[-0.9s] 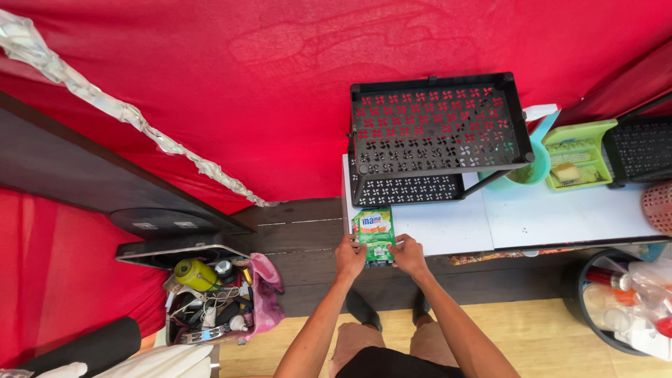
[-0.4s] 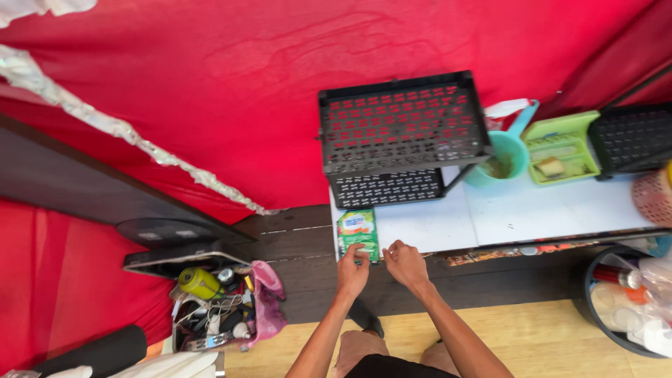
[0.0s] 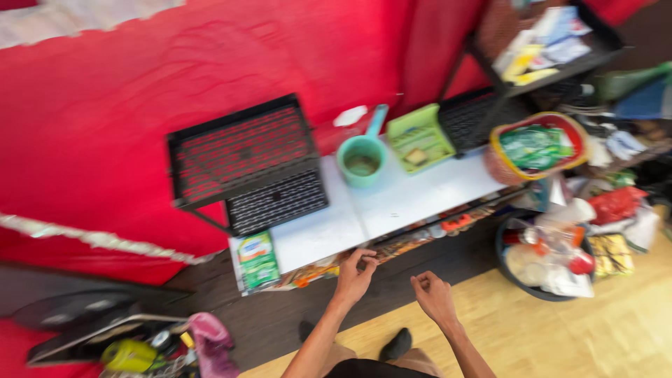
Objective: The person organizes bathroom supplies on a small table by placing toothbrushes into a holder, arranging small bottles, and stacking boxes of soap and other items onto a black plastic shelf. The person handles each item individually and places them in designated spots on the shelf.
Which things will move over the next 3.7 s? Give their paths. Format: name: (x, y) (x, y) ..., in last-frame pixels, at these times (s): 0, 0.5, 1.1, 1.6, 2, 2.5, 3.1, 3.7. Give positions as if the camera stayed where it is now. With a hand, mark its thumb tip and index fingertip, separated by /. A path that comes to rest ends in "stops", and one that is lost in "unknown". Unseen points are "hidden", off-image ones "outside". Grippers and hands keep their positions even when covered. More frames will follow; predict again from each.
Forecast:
green Mama dish soap pouch: (528, 147) (528, 147) (528, 147) (521, 142) (532, 140) (508, 144) (485, 168) (419, 239)
green Mama dish soap pouch: hidden hidden hidden hidden hidden (575, 114) (550, 126) (563, 163)
left hand: (374, 262)/(374, 254) (512, 232)/(511, 225) (545, 167)/(538, 157) (559, 137)/(551, 132) (574, 119)/(558, 112) (557, 126)/(546, 124) (535, 149)/(524, 148) (453, 239)/(446, 234)
right hand: (412, 277)/(417, 282) (568, 245)/(563, 253) (608, 140)/(611, 145) (573, 115)/(587, 115) (585, 111)/(583, 109) (585, 97)/(581, 105) (571, 119)/(578, 121) (581, 154)/(569, 150)

